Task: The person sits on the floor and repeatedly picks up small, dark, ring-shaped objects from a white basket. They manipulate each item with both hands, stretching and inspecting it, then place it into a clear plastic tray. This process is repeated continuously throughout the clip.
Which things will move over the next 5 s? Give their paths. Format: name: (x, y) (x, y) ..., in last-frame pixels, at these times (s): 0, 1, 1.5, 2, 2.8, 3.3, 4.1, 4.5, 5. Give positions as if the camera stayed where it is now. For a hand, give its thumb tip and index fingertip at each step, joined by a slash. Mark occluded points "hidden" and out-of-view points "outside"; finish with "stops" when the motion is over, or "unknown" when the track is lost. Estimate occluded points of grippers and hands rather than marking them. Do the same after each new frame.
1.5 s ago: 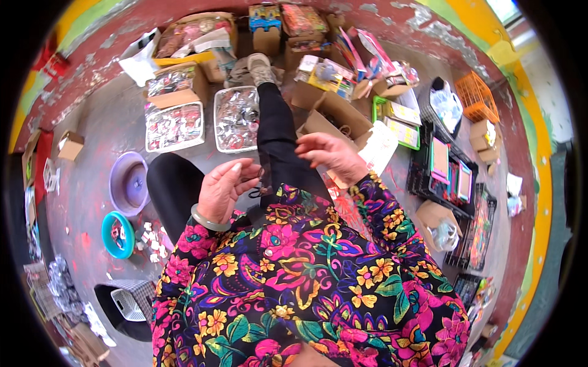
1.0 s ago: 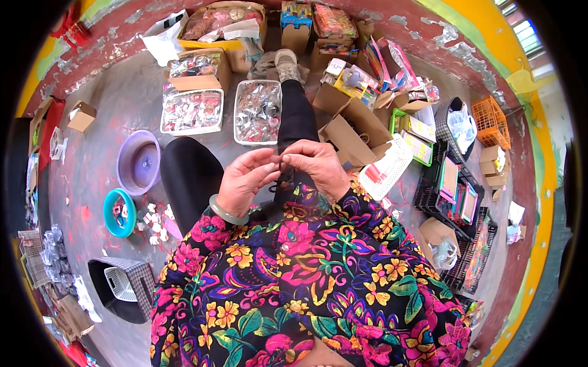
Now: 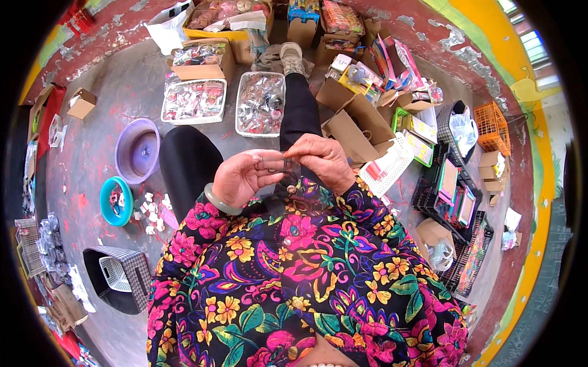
clear bag with dark hair tie: (288, 170) (283, 166) (281, 161) (273, 168) (276, 119) (275, 121) hidden hidden hidden
left hand: (258, 153)/(278, 153) (264, 152)/(274, 152) (271, 160)/(272, 144) (261, 170)/(261, 164) (254, 168)/(253, 165) stops
right hand: (300, 160)/(288, 155) (292, 149)/(286, 150) (289, 156)/(287, 155) (286, 166)/(284, 161) (275, 110)/(273, 109) (295, 93)/(294, 89) (405, 166)/(403, 163) (371, 171)/(384, 161) (373, 173)/(373, 174)

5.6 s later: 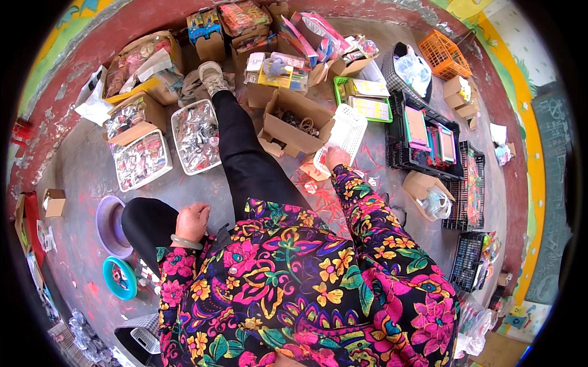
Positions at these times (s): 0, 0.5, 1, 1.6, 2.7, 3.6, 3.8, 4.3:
clear bag with red strip: hidden hidden (340, 152) (271, 138) (209, 196) (201, 194) (202, 194) (205, 200)
right hand: (325, 151)/(331, 153) (333, 151)/(333, 150) (343, 141)/(344, 141) (277, 138)/(270, 132) (215, 185)/(212, 180) (211, 187)/(213, 190) (212, 190)/(214, 190) (210, 182)/(207, 174)

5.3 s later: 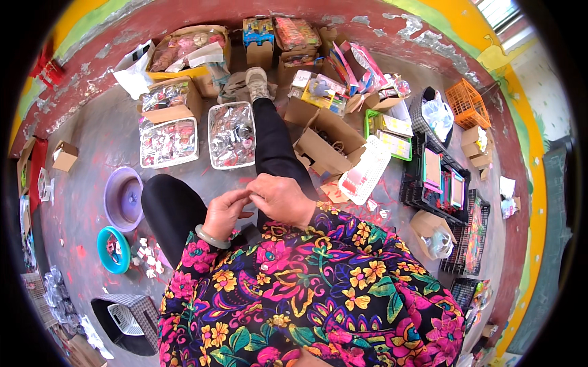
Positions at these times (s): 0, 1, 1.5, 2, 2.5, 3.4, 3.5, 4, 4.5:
clear bag with red strip: (246, 191) (252, 189) (249, 188) (244, 187) (241, 186) (233, 190) stops
tan hair tie with ornament: (337, 147) (337, 147) (337, 147) (337, 147) (337, 147) (340, 139) (341, 138) (342, 134) (298, 166)
left hand: (244, 199)/(250, 190) (246, 205)/(250, 188) (244, 198)/(246, 185) (244, 193)/(247, 184) (240, 192)/(241, 185) (230, 191)/(233, 186) (230, 191)/(233, 186) (232, 192)/(235, 186) (227, 187)/(233, 183)
right hand: (255, 195)/(254, 191) (253, 205)/(256, 202) (252, 206)/(245, 195) (251, 208)/(242, 194) (254, 202)/(242, 188) (335, 153)/(338, 152) (335, 149)/(340, 150) (344, 135)/(342, 126) (297, 165)/(292, 156)

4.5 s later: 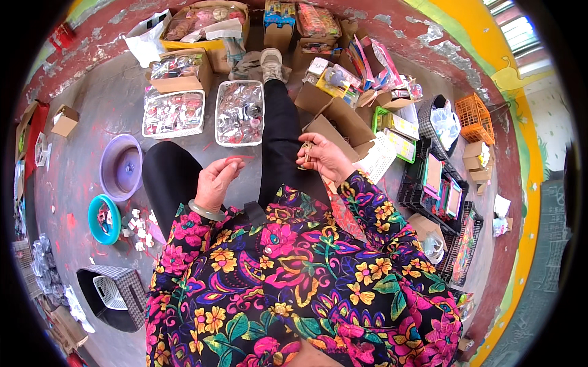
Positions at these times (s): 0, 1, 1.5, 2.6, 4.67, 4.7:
clear bag with red strip: (241, 166) (240, 168) (241, 168) (240, 168) (244, 179) (244, 179)
tan hair tie with ornament: (307, 151) (306, 151) (289, 146) (274, 162) (251, 172) (251, 172)
left hand: (233, 164)/(239, 160) (234, 164)/(241, 162) (234, 164)/(241, 163) (235, 164)/(243, 164) (250, 177)/(253, 166) (250, 177)/(253, 166)
right hand: (306, 149)/(302, 140) (307, 162)/(304, 155) (298, 154)/(290, 143) (270, 167)/(272, 164) (256, 167)/(253, 164) (256, 167)/(253, 165)

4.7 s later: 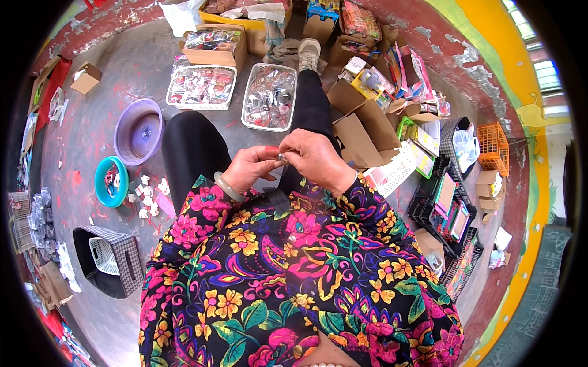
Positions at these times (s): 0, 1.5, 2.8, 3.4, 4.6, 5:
clear bag with red strip: (272, 162) (274, 165) (271, 164) (270, 159) (273, 150) (278, 151)
tan hair tie with ornament: (283, 157) (279, 161) (276, 167) (275, 157) (278, 147) (284, 155)
left hand: (278, 161)/(282, 151) (276, 168)/(285, 151) (274, 161)/(281, 145) (261, 141)/(270, 134) (262, 136)/(273, 132) (267, 141)/(277, 137)
right hand: (287, 153)/(285, 150) (287, 152)/(288, 151) (283, 159)/(280, 154) (280, 152)/(281, 140) (281, 156)/(278, 152) (295, 139)/(288, 137)

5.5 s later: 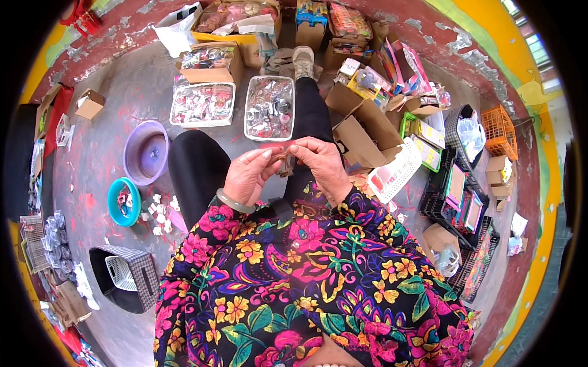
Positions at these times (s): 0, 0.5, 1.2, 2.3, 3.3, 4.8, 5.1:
left hand: (265, 152)/(275, 147) (264, 153)/(274, 150) (265, 156)/(275, 151) (279, 160)/(287, 153) stops
right hand: (294, 148)/(290, 148) (296, 148)/(290, 150) (296, 148)/(291, 152) (286, 160)/(286, 157) (288, 156)/(289, 156) (286, 158)/(289, 157) (301, 152)/(300, 151)

